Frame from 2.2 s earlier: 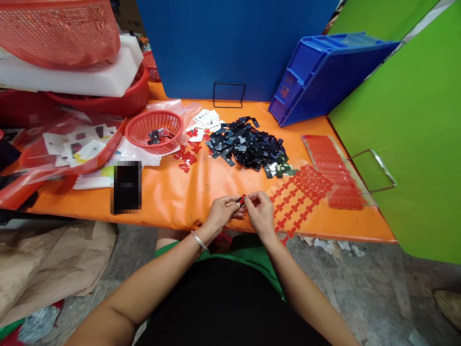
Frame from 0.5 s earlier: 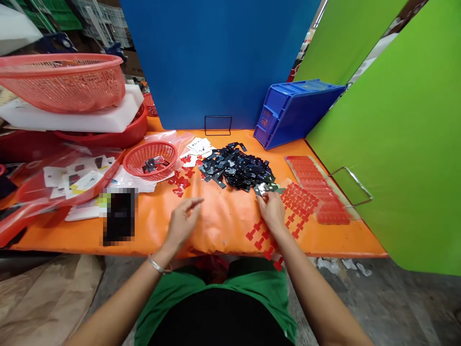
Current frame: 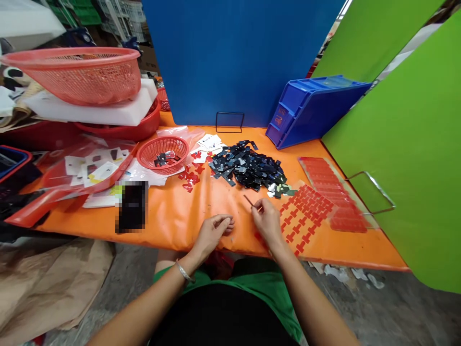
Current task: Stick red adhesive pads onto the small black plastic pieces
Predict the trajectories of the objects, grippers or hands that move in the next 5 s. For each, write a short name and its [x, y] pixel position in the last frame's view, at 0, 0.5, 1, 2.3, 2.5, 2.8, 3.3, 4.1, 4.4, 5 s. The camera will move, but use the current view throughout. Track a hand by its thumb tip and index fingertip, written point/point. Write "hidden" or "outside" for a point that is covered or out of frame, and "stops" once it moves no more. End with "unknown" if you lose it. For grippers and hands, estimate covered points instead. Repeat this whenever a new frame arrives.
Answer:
small black plastic piece: [249, 202] [227, 229] [230, 227] [232, 224] [230, 222] [242, 218] [270, 198] [273, 194] [256, 209] [245, 217]
partly used clear sheet of red adhesive pads: [302, 217] [302, 217] [302, 217] [298, 222] [286, 231] [281, 237] stops
red adhesive pad: hidden hidden hidden hidden hidden hidden hidden [296, 209] [269, 216] [249, 218]
left hand: [231, 218]/[232, 216] [227, 222]/[227, 214] [229, 230]/[230, 230] [237, 227]/[231, 226] [236, 226]/[230, 225] [247, 221]/[242, 221] [271, 200]/[272, 201] [276, 198]/[276, 198] [259, 215]/[261, 210] [246, 225]/[250, 219]
right hand: [256, 207]/[255, 209] [246, 225]/[239, 221] [263, 233]/[259, 231] [278, 259]/[268, 246] [268, 282]/[259, 269] [287, 223]/[283, 224] [285, 208]/[283, 209] [297, 208]/[299, 209] [270, 214]/[275, 215] [248, 217]/[254, 218]

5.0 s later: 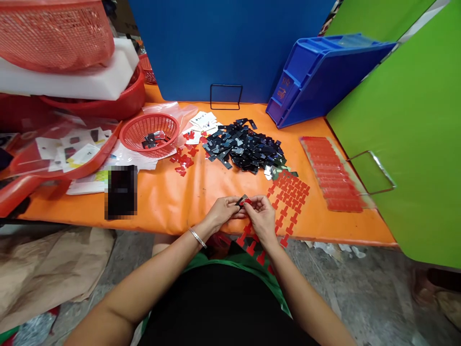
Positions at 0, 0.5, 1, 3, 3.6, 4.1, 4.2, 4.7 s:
small black plastic piece: [242, 201] [241, 201] [242, 201] [152, 124] hidden hidden hidden hidden
small black plastic piece: hidden hidden hidden hidden [209, 149] [207, 156] [206, 163] [257, 191]
left hand: [243, 209]/[247, 202] [243, 209]/[247, 203] [243, 206]/[247, 203] [149, 126]/[153, 121] [214, 154]/[203, 146] [209, 155]/[206, 156] [209, 161]/[206, 162] [260, 190]/[260, 190]
right hand: [245, 201]/[251, 202] [244, 201]/[249, 201] [243, 201]/[249, 201] [252, 194]/[248, 201] [253, 196]/[248, 203] [262, 198]/[259, 199] [279, 196]/[276, 197] [289, 195]/[289, 197]

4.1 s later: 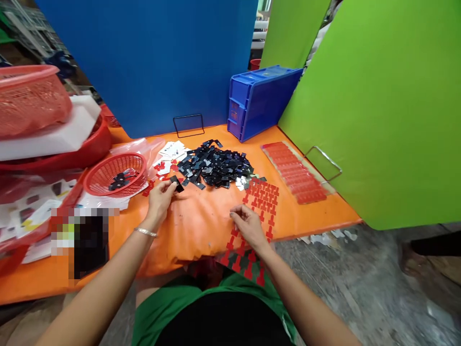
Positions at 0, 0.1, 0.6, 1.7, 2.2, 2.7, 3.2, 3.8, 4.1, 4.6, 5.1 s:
small black plastic piece: [176, 184] [176, 191] [229, 205] [245, 207] [228, 221] [228, 221] [229, 221] [230, 222] [229, 223] [228, 222] [109, 172]
red adhesive pad: hidden hidden hidden [252, 210] [231, 221] [232, 221] [232, 221] [231, 220] [230, 221] [228, 219] hidden
left hand: [178, 183]/[176, 183] [178, 188]/[176, 190] [231, 203]/[231, 204] [246, 215]/[248, 206] [232, 230]/[234, 222] [232, 230]/[234, 222] [232, 227]/[234, 222] [232, 225]/[234, 223] [233, 226]/[235, 223] [229, 222]/[231, 222] [110, 173]/[113, 169]
right hand: [234, 211]/[233, 212] [250, 205]/[248, 206] [262, 201]/[263, 203] [252, 211]/[257, 210] [230, 222]/[236, 221] [230, 222]/[236, 221] [230, 222]/[236, 222] [234, 217]/[236, 219] [232, 217]/[235, 219] [234, 212]/[235, 220] [232, 213]/[233, 221]

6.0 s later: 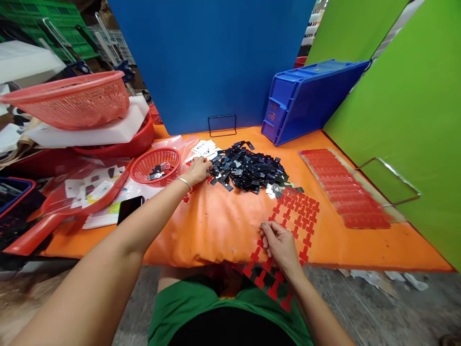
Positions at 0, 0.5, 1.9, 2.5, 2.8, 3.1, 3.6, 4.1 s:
small black plastic piece: [211, 166] [227, 216] [222, 225] [209, 218] [210, 218] [209, 218] [256, 213] [287, 204]
left hand: [210, 173]/[211, 169] [222, 212]/[225, 213] [220, 226]/[222, 226] [207, 220]/[207, 216] [206, 220]/[207, 216] [206, 220]/[207, 217] [258, 215]/[258, 211] [289, 208]/[289, 207]
right hand: [262, 222]/[260, 232] [252, 228]/[251, 232] [233, 231]/[221, 220] [309, 220]/[306, 222] [310, 222]/[307, 222] [310, 222]/[307, 221] [310, 223]/[308, 222] [313, 222]/[314, 224]

